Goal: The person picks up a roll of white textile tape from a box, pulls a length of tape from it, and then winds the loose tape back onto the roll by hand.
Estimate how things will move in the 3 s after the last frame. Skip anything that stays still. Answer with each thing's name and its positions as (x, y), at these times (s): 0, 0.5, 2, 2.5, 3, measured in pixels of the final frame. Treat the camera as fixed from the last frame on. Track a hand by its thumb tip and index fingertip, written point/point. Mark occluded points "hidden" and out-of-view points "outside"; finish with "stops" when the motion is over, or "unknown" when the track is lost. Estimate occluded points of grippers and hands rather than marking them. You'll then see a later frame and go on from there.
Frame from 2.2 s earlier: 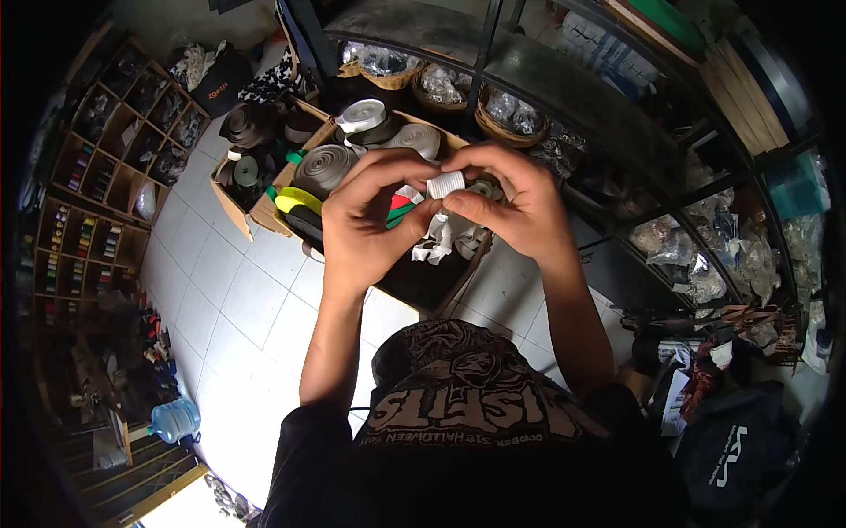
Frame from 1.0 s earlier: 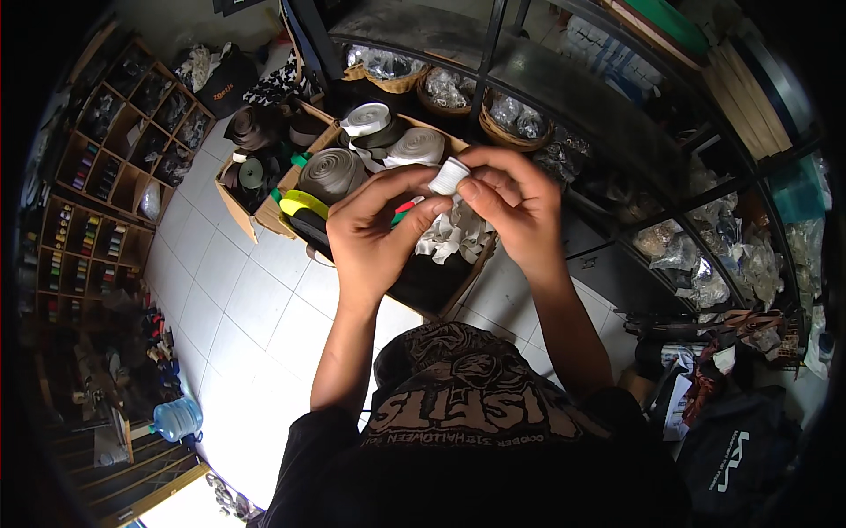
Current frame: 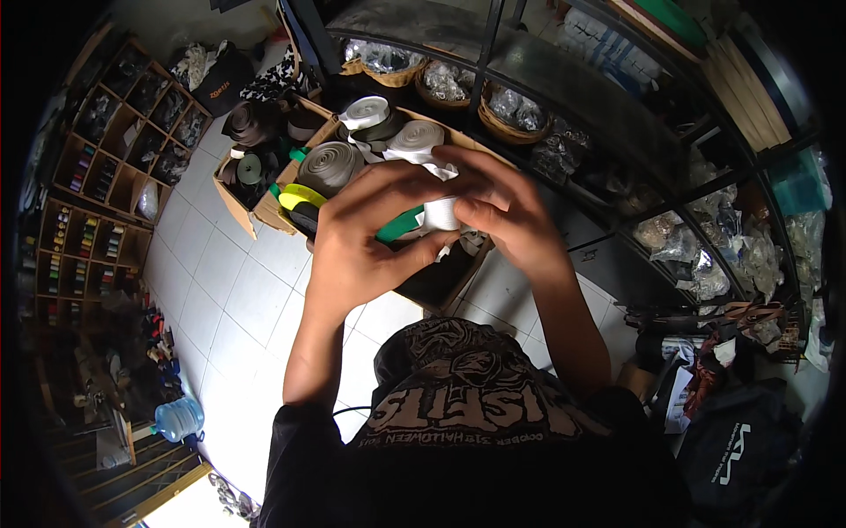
left hand: (441, 235)/(439, 188) (443, 247)/(435, 195) (440, 238)/(446, 186) (449, 238)/(460, 189) (452, 238)/(463, 189)
right hand: (455, 207)/(440, 149) (441, 222)/(431, 185) (463, 200)/(440, 212) (462, 203)/(455, 223) (464, 207)/(451, 219)

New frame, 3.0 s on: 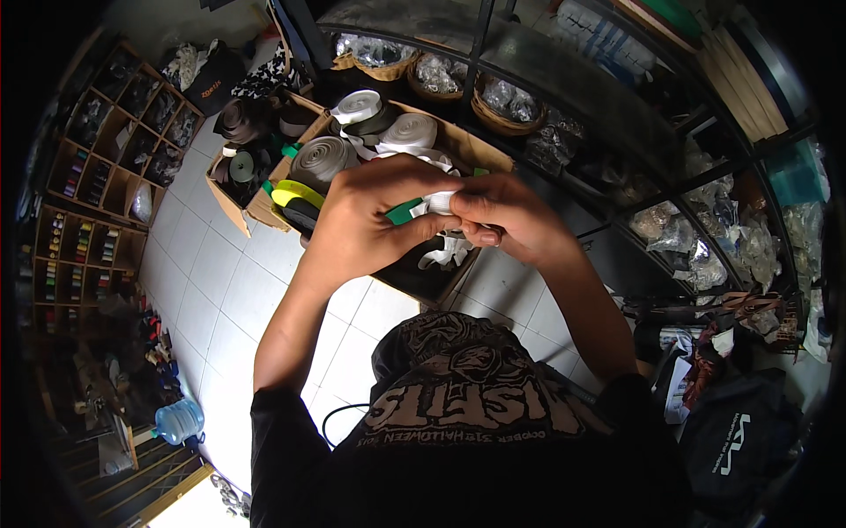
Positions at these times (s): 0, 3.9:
loose white tape strip: (440, 202) (727, 339)
left hand: (446, 229)/(456, 179) (723, 250)/(732, 246)

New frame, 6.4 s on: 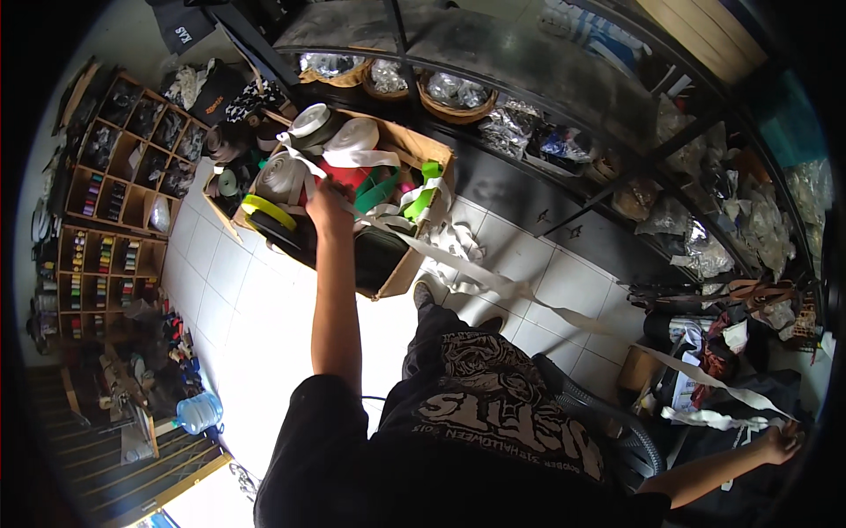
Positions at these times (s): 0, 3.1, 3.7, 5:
loose white tape strip: (542, 301) (581, 303) (542, 305) (532, 291)
left hand: (326, 178)/(332, 174) (375, 176)/(375, 171) (269, 155)/(281, 146) (303, 119)/(297, 115)

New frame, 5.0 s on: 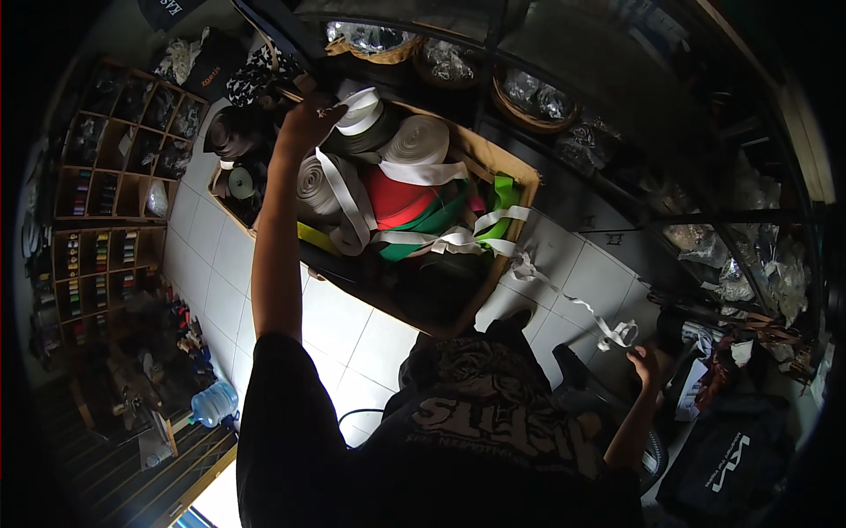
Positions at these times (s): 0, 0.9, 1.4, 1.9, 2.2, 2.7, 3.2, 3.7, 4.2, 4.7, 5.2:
large roll of white textile tape: (358, 111) (373, 92) (521, 169) (649, 351) (685, 379) (730, 339) (688, 388) (694, 388) (760, 332) (687, 393) (723, 360)
left hand: (342, 113)/(330, 104) (379, 128)/(360, 64) (515, 234)/(512, 71) (664, 355)/(671, 297) (714, 375)/(716, 307) (716, 317)/(725, 276) (711, 386)/(717, 354) (719, 378)/(717, 348) (718, 336)/(746, 256) (729, 381)/(717, 349) (737, 307)/(734, 282)
right hand: (627, 354)/(636, 346) (572, 248)/(577, 219) (550, 174)/(548, 115) (670, 356)/(726, 298) (727, 364)/(756, 347) (709, 376)/(763, 341) (701, 384)/(726, 352) (710, 380)/(735, 357) (727, 371)/(790, 330) (696, 380)/(748, 353) (726, 362)/(785, 327)

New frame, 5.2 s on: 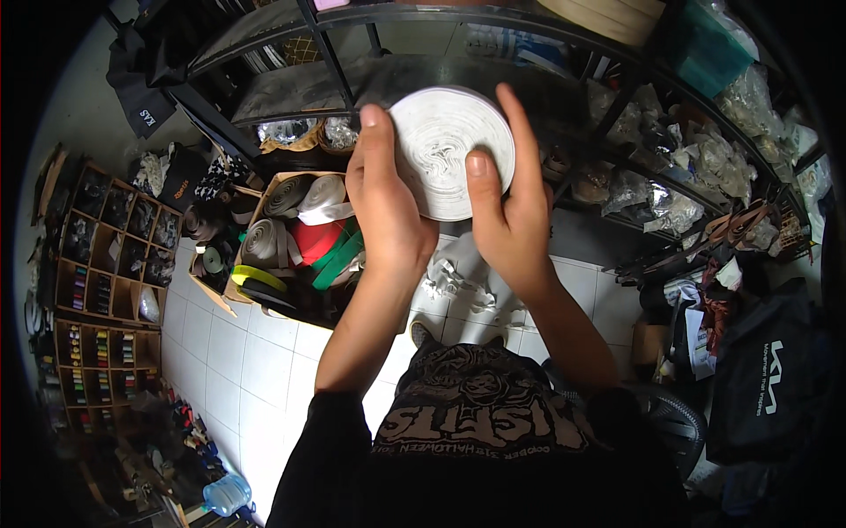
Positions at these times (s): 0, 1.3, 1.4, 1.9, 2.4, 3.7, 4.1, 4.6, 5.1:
large roll of white textile tape: (447, 153) (432, 176) (420, 195) (433, 155) (435, 210) (464, 229) (431, 217) (432, 206) (438, 192)
left hand: (368, 108)/(417, 110) (401, 106)/(423, 114) (427, 119)/(435, 125) (353, 112)/(397, 117) (456, 175)/(450, 162) (471, 196)/(470, 178) (450, 209)/(441, 187) (439, 193)/(428, 168) (421, 158)/(415, 145)
right hand: (476, 160)/(510, 88) (455, 169)/(472, 97) (439, 189)/(447, 107) (447, 167)/(494, 91) (438, 223)/(470, 94) (476, 229)/(462, 164) (518, 202)/(501, 160) (486, 204)/(479, 174) (484, 203)/(481, 165)

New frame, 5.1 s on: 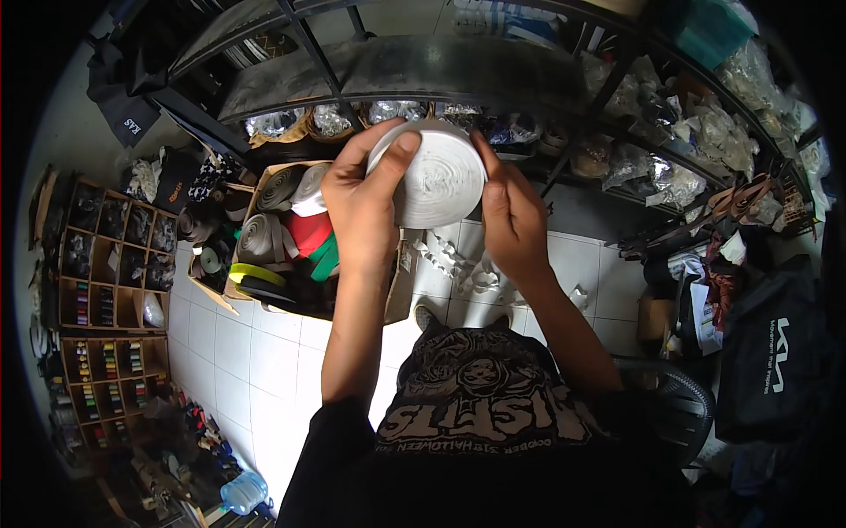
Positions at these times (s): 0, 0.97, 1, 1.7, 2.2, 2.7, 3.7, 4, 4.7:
large roll of white textile tape: (431, 174) (435, 190) (442, 188) (435, 190) (418, 160) (437, 196) (439, 197) (439, 157) (443, 165)
left hand: (410, 139)/(403, 126) (376, 151)/(407, 156) (378, 152)/(410, 156) (389, 143)/(417, 150) (360, 131)/(395, 131) (458, 155)/(456, 147) (428, 144)/(436, 145) (375, 128)/(410, 129) (409, 120)/(432, 132)
right hand: (482, 184)/(476, 143) (447, 198)/(466, 139) (450, 194)/(470, 137) (445, 192)/(453, 128) (431, 182)/(458, 116) (442, 201)/(435, 120) (444, 207)/(458, 119) (447, 182)/(490, 121) (460, 181)/(489, 114)

